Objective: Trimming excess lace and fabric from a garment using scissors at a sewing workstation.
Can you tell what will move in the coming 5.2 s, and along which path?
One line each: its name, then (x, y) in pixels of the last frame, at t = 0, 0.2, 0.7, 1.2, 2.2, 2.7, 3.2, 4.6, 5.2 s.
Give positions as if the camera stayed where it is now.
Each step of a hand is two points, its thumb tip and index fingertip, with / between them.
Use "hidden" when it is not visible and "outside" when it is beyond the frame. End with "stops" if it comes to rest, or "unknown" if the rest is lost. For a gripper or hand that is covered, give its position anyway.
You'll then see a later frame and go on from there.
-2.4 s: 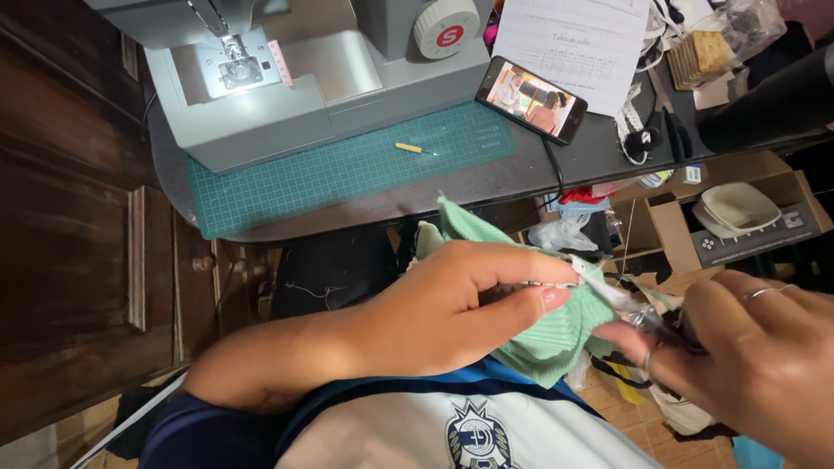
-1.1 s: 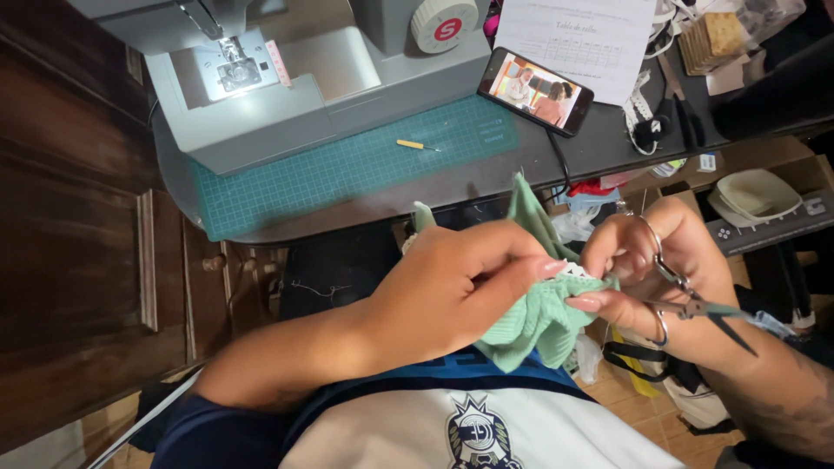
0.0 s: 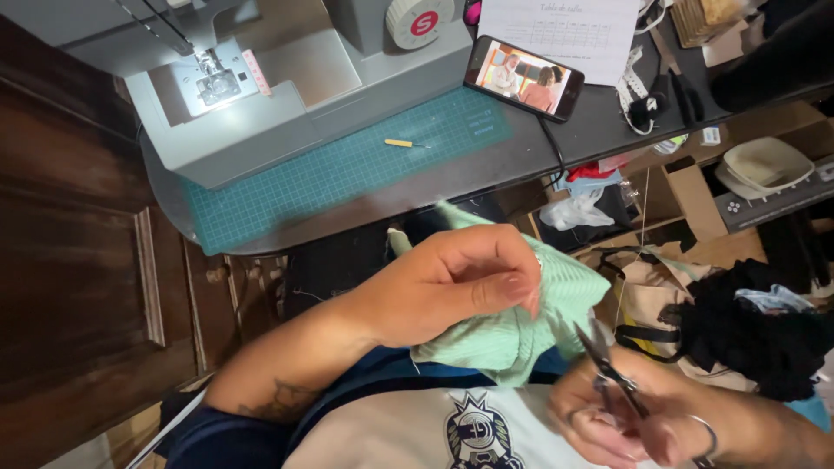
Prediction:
mint green lace-trimmed garment: (521, 326) (519, 327) (507, 327) (509, 322) (505, 303) (509, 308) (510, 307) (512, 300) (463, 256)
small metal scissors: (610, 374) (577, 359) (563, 346) (627, 357) (662, 243) (668, 241) (672, 252) (643, 322) (520, 376)
left hand: (521, 284)/(528, 299) (515, 286)/(522, 298) (509, 284)/(517, 297) (507, 274)/(514, 291) (475, 222)/(478, 233) (509, 275)/(513, 271) (509, 268)/(507, 283) (481, 285)/(457, 299) (446, 242)/(453, 244)
right hand: (664, 427)/(624, 440) (630, 409)/(602, 435) (612, 383)/(595, 419) (718, 391)/(660, 436) (543, 262)/(600, 243) (551, 255)/(607, 239) (552, 262)/(606, 245) (541, 295)/(605, 267) (481, 392)/(501, 362)

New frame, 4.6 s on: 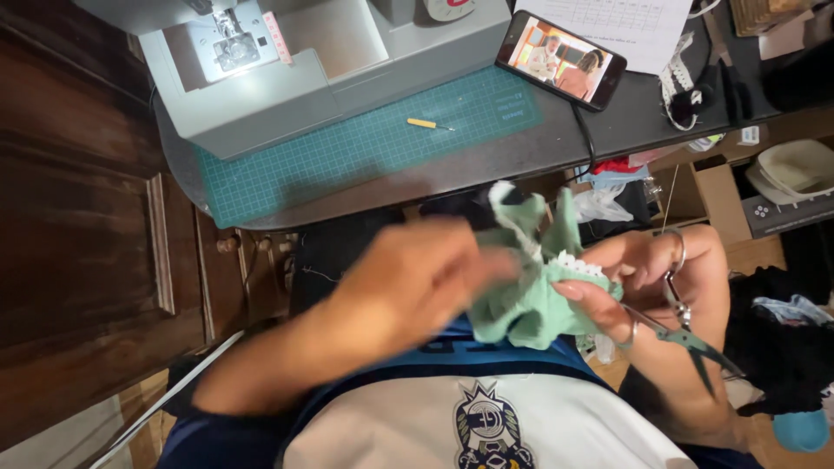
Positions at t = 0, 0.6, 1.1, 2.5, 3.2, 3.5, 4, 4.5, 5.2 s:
mint green lace-trimmed garment: (537, 297) (489, 248) (438, 301) (487, 325) (487, 326) (487, 326) (449, 387) stops
small metal scissors: (680, 334) (544, 380) (629, 182) (600, 327) (625, 304) (614, 291) (620, 290) (622, 286) (625, 281)
left hand: (508, 281)/(480, 293) (472, 232)/(479, 234) (464, 255)/(501, 259) (522, 286)/(558, 274) (529, 280)/(561, 285) (528, 283)/(555, 293) (522, 280)/(518, 309) (523, 282)/(498, 308) (528, 279)/(523, 302)
right hand: (569, 294)/(644, 271) (500, 392)/(526, 364) (531, 239)/(551, 200) (670, 412)/(613, 406) (555, 370)/(649, 320) (562, 353)/(696, 331) (571, 337)/(721, 338) (567, 324)/(721, 345) (585, 311)/(719, 333)

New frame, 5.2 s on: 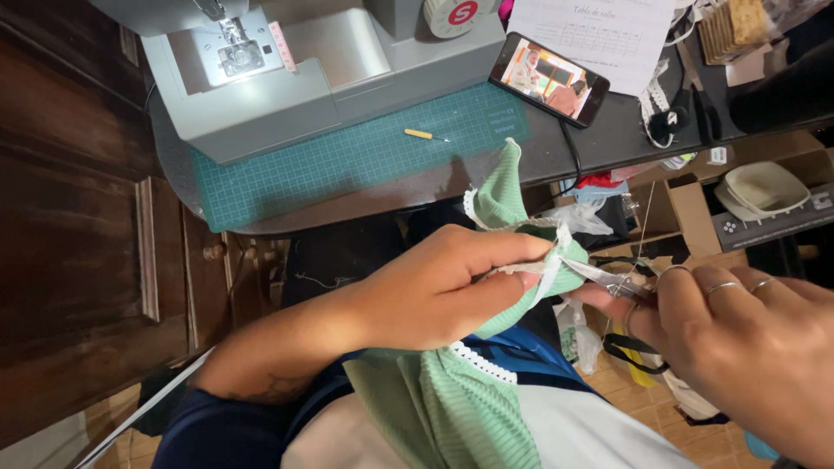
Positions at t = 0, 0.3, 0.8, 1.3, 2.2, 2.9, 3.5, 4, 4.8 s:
mint green lace-trimmed garment: (463, 378) (495, 311) (503, 316) (478, 321) (502, 326) (506, 331) (506, 336) (501, 335) (462, 384)
small metal scissors: (618, 284) (616, 298) (562, 321) (575, 295) (585, 278) (593, 266) (593, 266) (622, 249) (595, 265)
left hand: (536, 276)/(529, 299) (528, 267)/(558, 260) (522, 270)/(554, 239) (524, 274)/(532, 287) (539, 280)/(540, 295) (543, 279)/(541, 297) (544, 284)/(554, 296) (545, 277)/(543, 288) (538, 277)/(549, 213)
right hand: (580, 314)/(705, 332) (560, 351)/(692, 339) (609, 386)/(547, 406) (525, 352)/(611, 330) (554, 336)/(665, 322) (574, 308)/(663, 310) (564, 312)/(670, 306) (578, 295)/(690, 294) (562, 309)/(690, 324)

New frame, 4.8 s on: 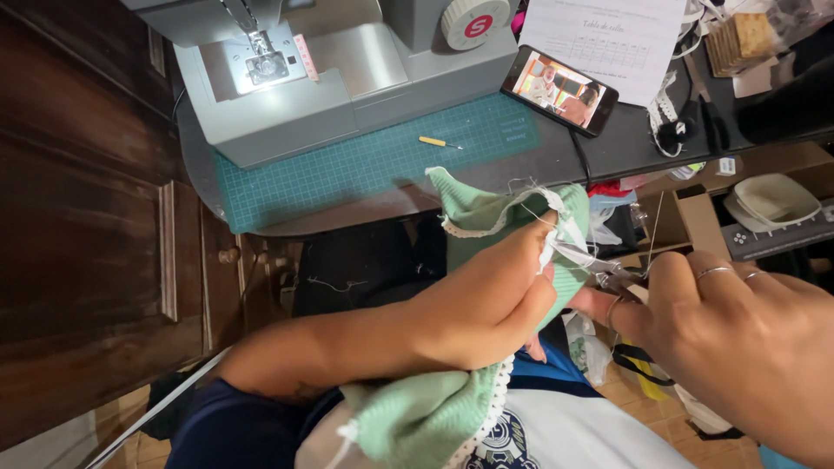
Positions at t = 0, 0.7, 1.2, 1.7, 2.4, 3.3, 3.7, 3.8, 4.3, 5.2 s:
mint green lace-trimmed garment: (476, 384) (476, 386) (476, 383) (480, 382) (519, 339) (525, 340) (511, 340) stops
small metal scissors: (606, 270) (609, 273) (615, 273) (616, 270) (806, 272) (736, 273) (794, 246) (805, 247) (715, 269) (750, 286)
left hand: (551, 279)/(561, 219) (549, 276)/(554, 218) (547, 273)/(551, 215) (549, 273)/(551, 216) (554, 300)/(599, 258) (523, 309)/(575, 274) (522, 307)/(582, 280) (521, 306)/(580, 276) (524, 300)/(563, 296) (532, 306)/(576, 275)
right hand: (573, 313)/(701, 328) (573, 314)/(705, 336) (572, 305)/(708, 338) (580, 295)/(711, 339) (659, 307)/(723, 239) (600, 283)/(666, 243) (684, 216)/(758, 213) (718, 214)/(773, 198) (592, 279)/(652, 252) (640, 214)/(756, 196)

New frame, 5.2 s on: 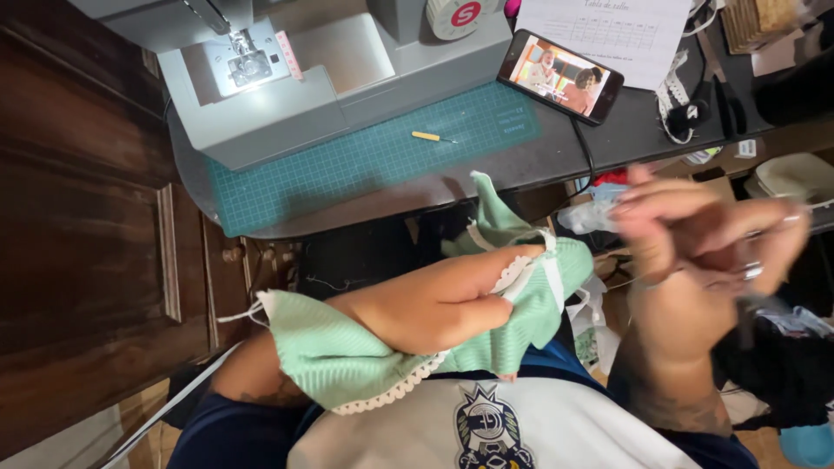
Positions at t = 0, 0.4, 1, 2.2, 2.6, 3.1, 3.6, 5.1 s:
mint green lace-trimmed garment: (495, 341) (499, 341) (492, 331) (521, 345) (519, 344) (522, 347) (518, 339) (510, 347)
small metal scissors: (745, 289) (689, 288) (715, 261) (617, 334) (609, 326) (613, 328) (639, 314) (637, 280)
left hand: (516, 309)/(563, 276) (523, 293)/(553, 248) (517, 257)/(509, 252) (553, 292)/(562, 280) (558, 294)/(568, 287) (561, 295)/(562, 295) (551, 295)/(566, 273) (543, 283)/(520, 302)
right hand: (631, 210)/(752, 192) (591, 267)/(635, 239) (614, 239)/(629, 235) (701, 401)/(628, 417) (694, 402)/(623, 405) (699, 402)/(628, 396) (582, 370)/(638, 327) (597, 311)/(709, 305)

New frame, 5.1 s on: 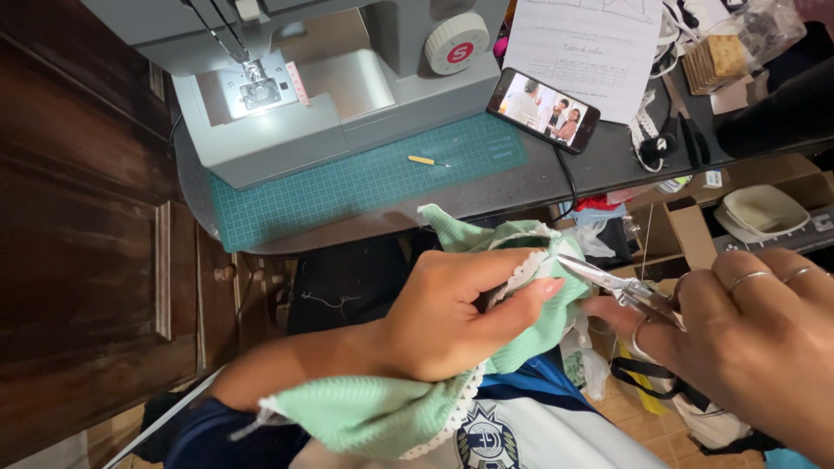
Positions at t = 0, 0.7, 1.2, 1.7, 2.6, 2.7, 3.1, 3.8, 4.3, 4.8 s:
mint green lace-trimmed garment: (515, 347) (513, 350) (511, 365) (506, 339) (477, 344) (477, 347) (486, 346) (488, 333) stops
small metal scissors: (625, 289) (609, 282) (734, 304) (646, 284) (641, 230) (636, 232) (610, 244) (629, 259) (602, 219) (635, 234)
left hand: (544, 286)/(523, 305) (545, 285)/(537, 301) (549, 311)/(532, 321) (535, 280)/(535, 275) (538, 271)/(521, 193) (530, 275)/(526, 193) (533, 280)/(531, 195) (536, 263)/(539, 257) (517, 269)/(530, 275) (521, 276)/(532, 284)
right hand: (590, 319)/(691, 311) (576, 309)/(701, 347) (605, 316)/(650, 289) (590, 291)/(629, 271) (566, 244)/(599, 220) (564, 252)/(592, 221) (547, 257)/(594, 241) (559, 259)/(604, 249) (557, 262)/(543, 237) (536, 268)/(566, 239)

